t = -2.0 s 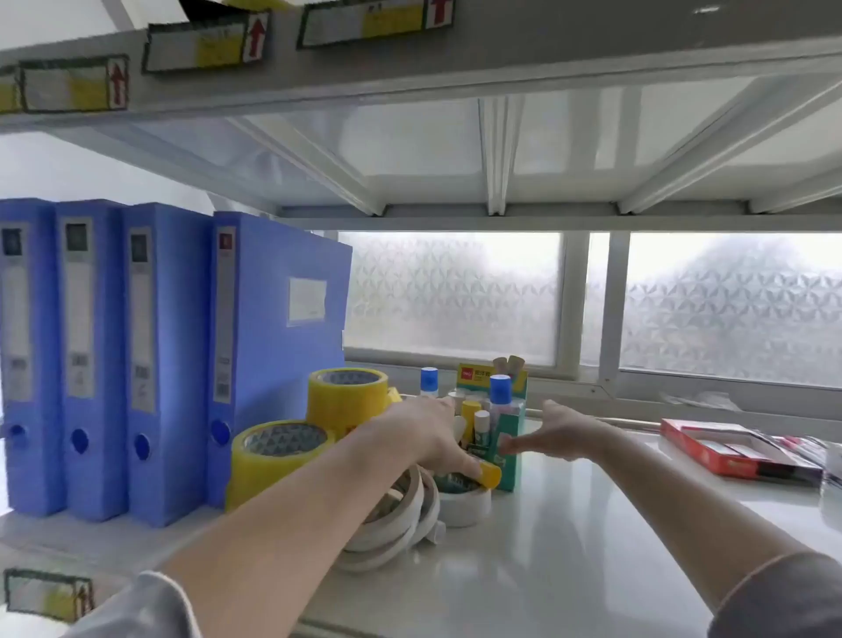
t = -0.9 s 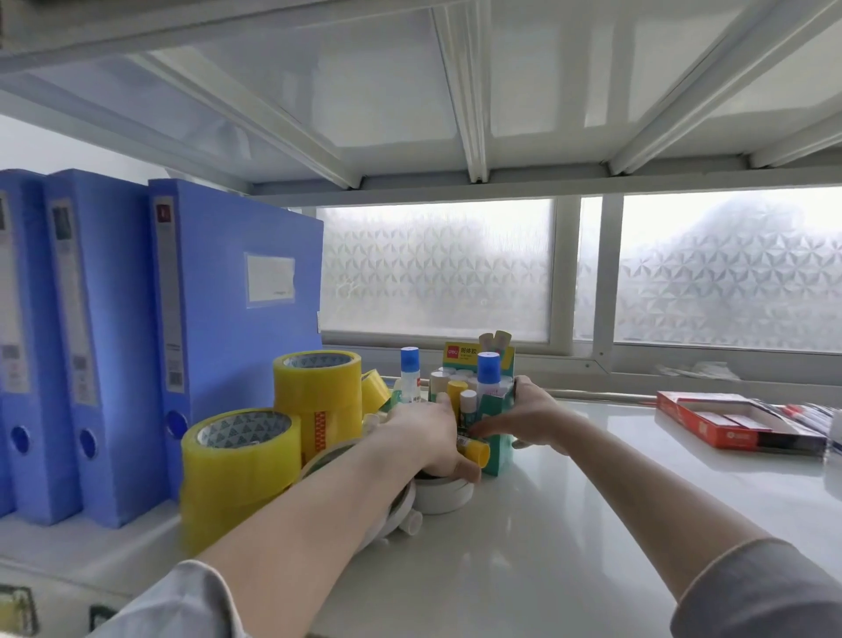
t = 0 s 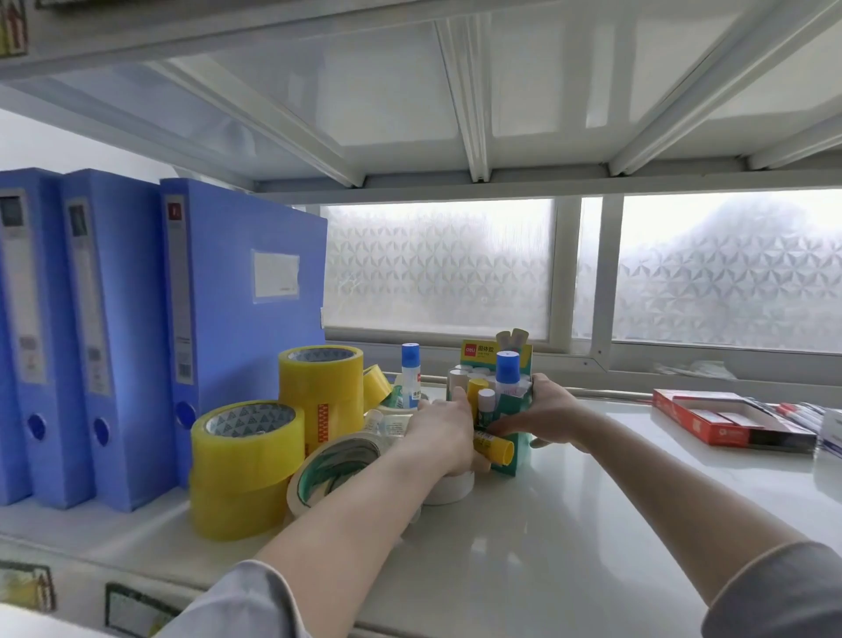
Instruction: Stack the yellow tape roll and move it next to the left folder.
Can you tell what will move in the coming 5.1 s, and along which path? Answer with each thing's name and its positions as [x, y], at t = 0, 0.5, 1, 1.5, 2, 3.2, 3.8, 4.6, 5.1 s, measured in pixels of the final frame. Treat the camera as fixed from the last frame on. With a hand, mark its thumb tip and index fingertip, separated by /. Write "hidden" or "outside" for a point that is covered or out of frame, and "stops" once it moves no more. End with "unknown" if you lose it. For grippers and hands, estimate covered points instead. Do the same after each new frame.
green box of glue sticks: [496, 403] [530, 408] [613, 424] outside outside outside outside stops
yellow glue stick and clear glue bottle: [489, 447] [530, 442] [642, 454] outside outside outside outside stops
bunch of white tape rolls: [337, 476] [337, 476] [337, 476] [337, 476] [337, 476] [337, 476] [337, 476] [387, 476] [396, 466]
white tape rolls with green core: [451, 487] [451, 487] [451, 487] [451, 487] [451, 487] [451, 487] [451, 487] [442, 472] [443, 473]
left hand: [485, 463]/[460, 395] [493, 442]/[497, 396] [580, 461]/[578, 403] outside outside outside outside/[830, 462] [361, 543]/[350, 445] [393, 525]/[367, 488]
right hand: [483, 432]/[505, 393] [524, 432]/[541, 398] [617, 450]/[629, 412] outside outside outside outside [415, 497]/[408, 421] [419, 503]/[416, 453]

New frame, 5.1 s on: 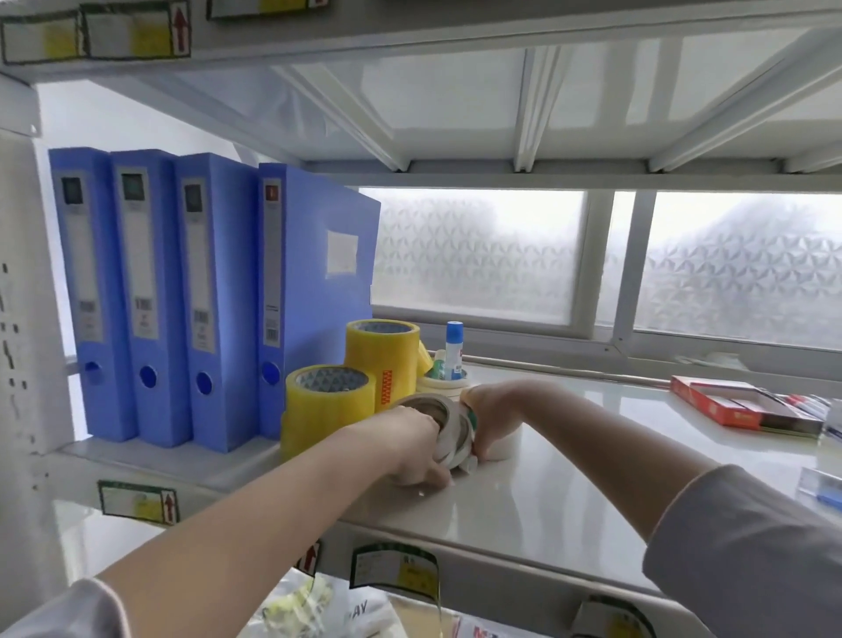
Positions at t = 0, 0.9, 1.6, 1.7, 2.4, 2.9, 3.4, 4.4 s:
bunch of white tape rolls: [438, 431] [563, 453] outside outside outside stops
white tape rolls with green core: [489, 437] [677, 496] outside outside outside outside stops
short stack of yellow tape rolls: [329, 405] [329, 405] [329, 405] [329, 405] [329, 405] [329, 405] [329, 405] [337, 426]
left hand: [456, 474]/[427, 445] [618, 519]/[585, 469] outside outside outside outside [459, 383]/[427, 342] [325, 461]/[315, 417]
right hand: [471, 460]/[464, 418] [694, 527]/[676, 488] outside outside outside outside [570, 402]/[553, 349] [356, 418]/[391, 379]

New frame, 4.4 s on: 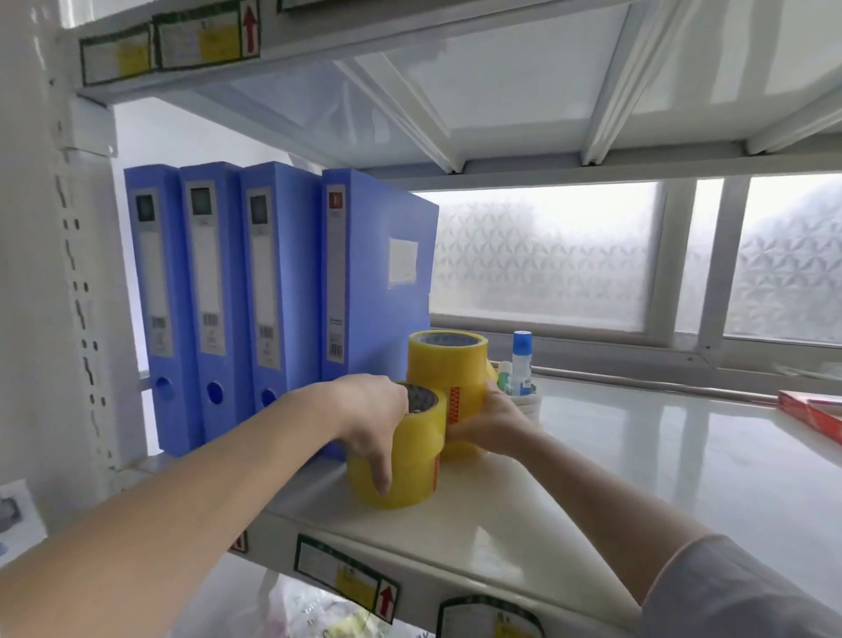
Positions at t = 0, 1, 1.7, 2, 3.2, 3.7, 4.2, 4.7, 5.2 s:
short stack of yellow tape rolls: [400, 445] [571, 523] outside outside outside stops
yellow tape roll pair with red print: [447, 378] [638, 426] outside outside outside stops
yellow tape roll: [460, 442] [672, 537] outside outside hidden hidden hidden hidden hidden
yellow tape roll: [492, 375] [492, 375] [492, 375] [492, 375] [470, 382] [478, 375] [461, 378] [727, 357] outside
small white glue stick: [490, 437] [490, 437] [490, 437] [490, 437] hidden hidden [701, 355] outside outside
left hand: [397, 489]/[383, 438] [603, 623]/[588, 538] outside outside [520, 371]/[475, 315] [503, 410]/[472, 353] [486, 389]/[471, 357] [841, 375]/[790, 326] outside
right hand: [423, 439]/[455, 395] [629, 530]/[621, 476] outside outside [665, 392]/[699, 369] [677, 407]/[679, 408] [674, 370]/[692, 380] outside outside

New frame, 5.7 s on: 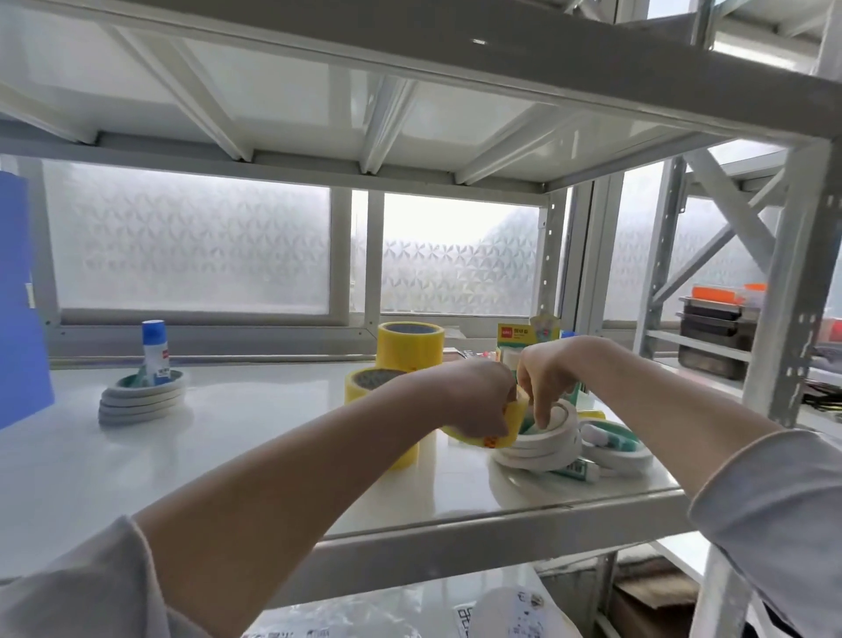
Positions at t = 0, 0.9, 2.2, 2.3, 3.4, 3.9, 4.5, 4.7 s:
yellow tape roll: [489, 420] [463, 455] [484, 430] stops
small white glue stick: [544, 409] [557, 436] stops
white tape stack holding glue bottles: [143, 395] [143, 395] [143, 395] [149, 405] [389, 473] [422, 457] stops
left hand: [504, 418]/[507, 393] [477, 451]/[471, 411] [129, 437]/[132, 398] [133, 445]/[138, 400] [375, 530]/[356, 452] [415, 507]/[392, 434] [418, 511]/[393, 435] [414, 505]/[391, 433]
right hand: [542, 426]/[537, 410] [499, 399]/[502, 384] unknown

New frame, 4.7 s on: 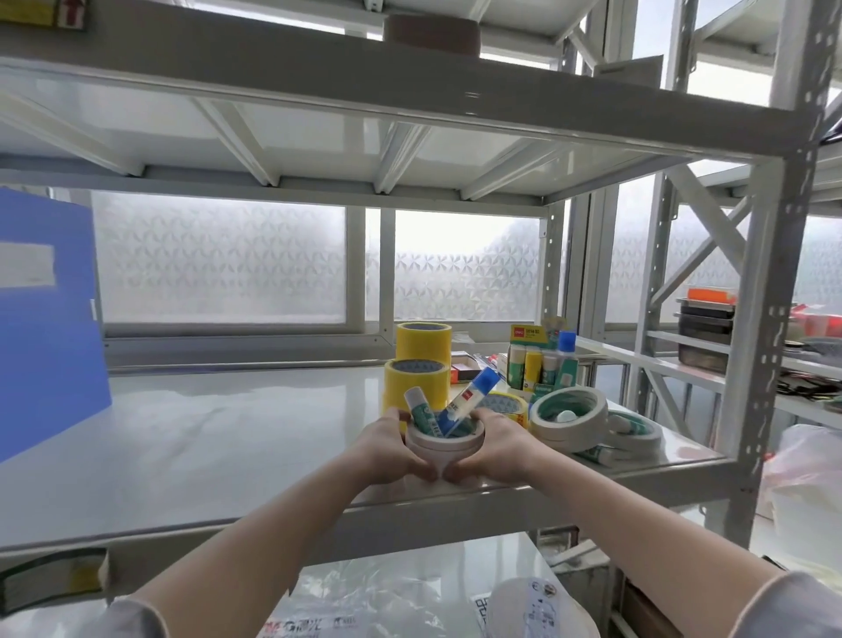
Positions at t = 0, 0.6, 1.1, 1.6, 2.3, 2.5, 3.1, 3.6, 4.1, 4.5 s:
short stack of yellow tape rolls: [416, 389] [416, 389] [416, 389] [416, 393] [402, 390] [377, 370] [81, 407] [10, 434] stops
yellow tape roll pair with red print: [422, 342] [422, 342] [422, 342] [420, 342] [420, 343] [420, 336] [208, 323] [98, 333] [19, 323] outside
left hand: [436, 480]/[413, 422] [355, 441]/[346, 414] [396, 403]/[390, 351] [406, 421]/[410, 394] [394, 415]/[398, 384] [367, 393]/[377, 364] [63, 442]/[84, 397] [10, 467]/outside [2, 421]/[9, 401] outside
right hand: [443, 475]/[457, 419] [446, 385]/[462, 381] [440, 353]/[452, 327] [420, 360]/[423, 342] [420, 356]/[421, 339] [421, 346]/[420, 330] [218, 339]/[220, 317] [108, 353]/[117, 326] [35, 343]/[53, 312] outside/[17, 320]

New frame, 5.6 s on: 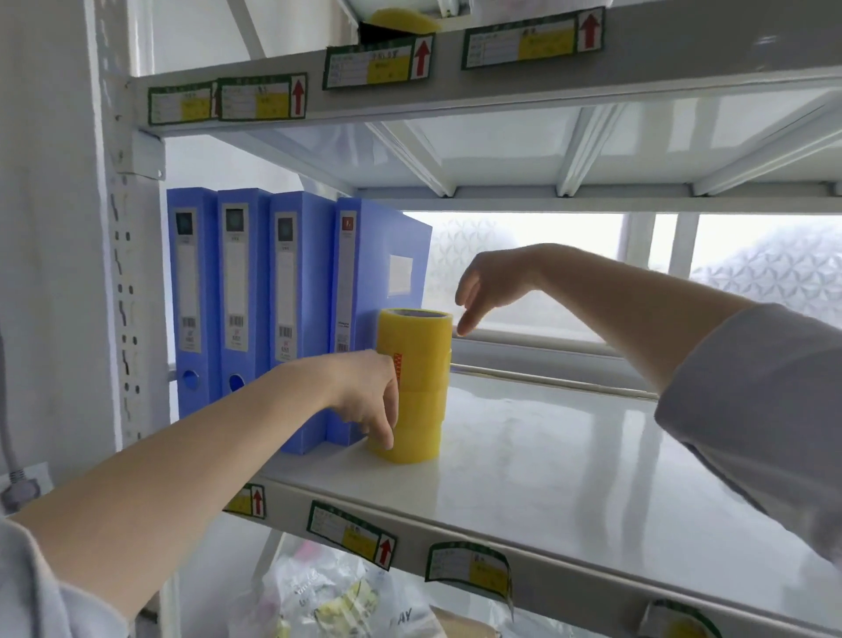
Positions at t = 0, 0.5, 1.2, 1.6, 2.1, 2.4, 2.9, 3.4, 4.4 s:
yellow tape roll: [779, 462] [779, 462] [809, 463] [805, 456] [642, 298] [507, 254] [424, 292] [422, 296] [416, 297]
yellow tape roll: outside outside outside outside outside [657, 290] [505, 260] [497, 260] [414, 255]
left hand: [395, 447]/[394, 432] [667, 469]/[661, 448] [784, 472]/[796, 440] [797, 470]/[798, 458] [646, 314]/[649, 291] [508, 270]/[524, 239] [428, 309]/[436, 280] [434, 307]/[438, 280] [334, 327]/[347, 318]
right hand: [456, 334]/[461, 309] outside outside outside outside [665, 312]/[669, 301] [504, 272]/[502, 257] [495, 271]/[492, 253] [406, 260]/[404, 238]

